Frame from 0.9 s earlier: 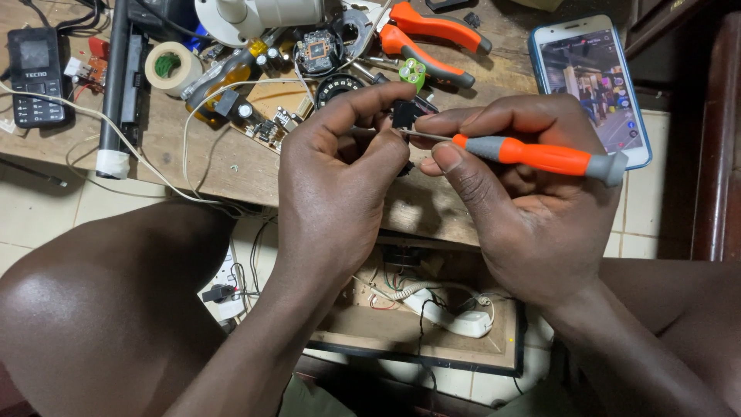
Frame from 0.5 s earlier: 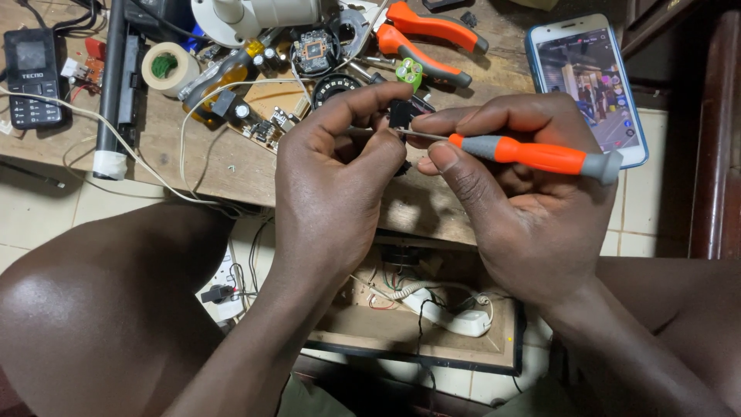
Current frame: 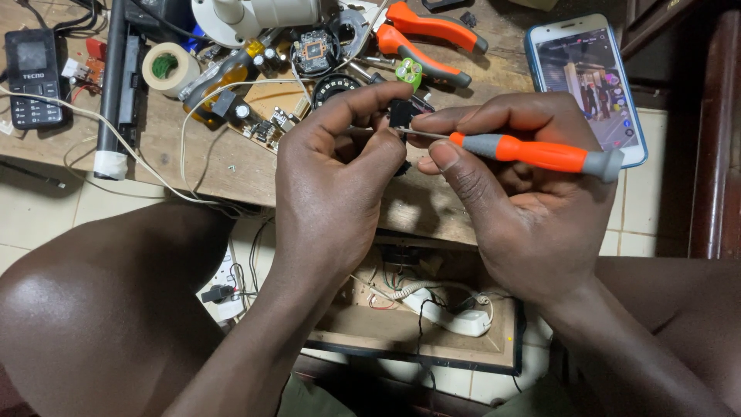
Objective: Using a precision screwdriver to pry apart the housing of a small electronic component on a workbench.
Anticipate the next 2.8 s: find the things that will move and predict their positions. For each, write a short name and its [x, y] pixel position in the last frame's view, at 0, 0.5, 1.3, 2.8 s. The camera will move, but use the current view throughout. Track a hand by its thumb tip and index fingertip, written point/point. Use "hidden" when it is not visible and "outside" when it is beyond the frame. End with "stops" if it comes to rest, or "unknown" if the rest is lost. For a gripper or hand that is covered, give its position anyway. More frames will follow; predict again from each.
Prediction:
orange and gray precision screwdriver: [523, 152] [532, 147] [533, 148] [548, 145]
left hand: [392, 133]/[412, 90] [396, 131]/[409, 86] [393, 132]/[415, 86] [408, 131]/[413, 81]
right hand: [436, 146]/[472, 122] [441, 141]/[482, 121] [444, 135]/[484, 121] [459, 132]/[505, 113]

